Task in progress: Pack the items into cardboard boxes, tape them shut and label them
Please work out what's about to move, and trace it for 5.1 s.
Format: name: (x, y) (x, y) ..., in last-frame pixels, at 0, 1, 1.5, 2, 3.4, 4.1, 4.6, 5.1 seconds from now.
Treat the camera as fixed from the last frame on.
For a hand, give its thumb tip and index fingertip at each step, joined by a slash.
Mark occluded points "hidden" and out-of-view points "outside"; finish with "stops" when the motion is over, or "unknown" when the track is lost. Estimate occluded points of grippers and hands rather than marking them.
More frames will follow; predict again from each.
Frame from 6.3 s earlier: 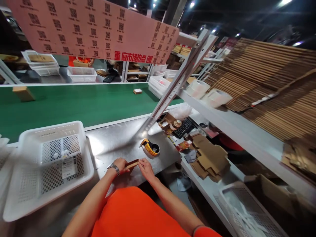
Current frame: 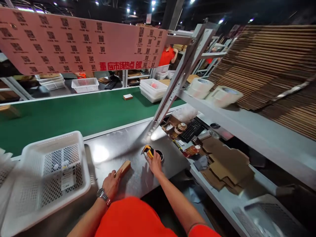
flat brown cardboard box: (123, 169) (123, 175) (123, 176) (125, 178) (134, 178) (128, 178) (133, 177) (128, 177)
yellow tape dispenser: (153, 154) (143, 180) (136, 200) (140, 198) (137, 184) (133, 188) (142, 193) (126, 175)
left hand: (116, 180)/(121, 170) (126, 188)/(120, 170) (129, 181)/(126, 191) (123, 172)/(123, 177) (128, 187)/(128, 182) (127, 195)/(122, 177) (129, 187)/(129, 180) (126, 192)/(119, 173)

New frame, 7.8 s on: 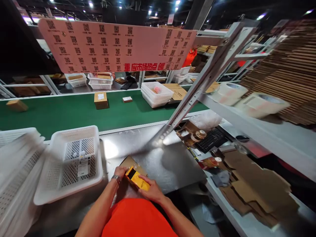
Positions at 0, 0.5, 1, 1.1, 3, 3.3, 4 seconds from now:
yellow tape dispenser: (138, 180) (139, 178) (138, 177) (138, 177) (138, 176) (142, 175) (146, 174)
right hand: (140, 192)/(137, 177) (140, 188)/(137, 175) (139, 187)/(136, 174) (141, 188)/(138, 175) (136, 179)/(137, 169) (141, 181)/(141, 170) (144, 185)/(145, 173)

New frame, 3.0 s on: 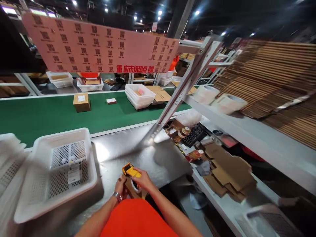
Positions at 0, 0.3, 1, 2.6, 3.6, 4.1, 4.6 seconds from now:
flat brown cardboard box: hidden hidden hidden (129, 174) (129, 174) (129, 173) (138, 174)
yellow tape dispenser: (133, 175) (137, 173) (141, 172) (153, 180) (157, 167) stops
white shipping label: (75, 172) (75, 172) (75, 172) (75, 172) (73, 173) (99, 172) (128, 171)
right hand: (132, 178)/(131, 169) (137, 179)/(136, 169) (140, 182)/(140, 171) (152, 184)/(151, 176) unknown

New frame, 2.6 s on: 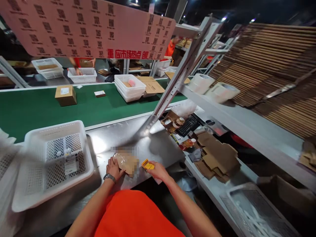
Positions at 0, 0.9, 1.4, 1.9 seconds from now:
flat brown cardboard box: (125, 163) (125, 163) (125, 162) (133, 162)
yellow tape dispenser: (149, 167) (152, 156) stops
white shipping label: (71, 165) (69, 165) (96, 162) (124, 160)
left hand: (123, 169)/(116, 159) (76, 166)/(71, 165) unknown

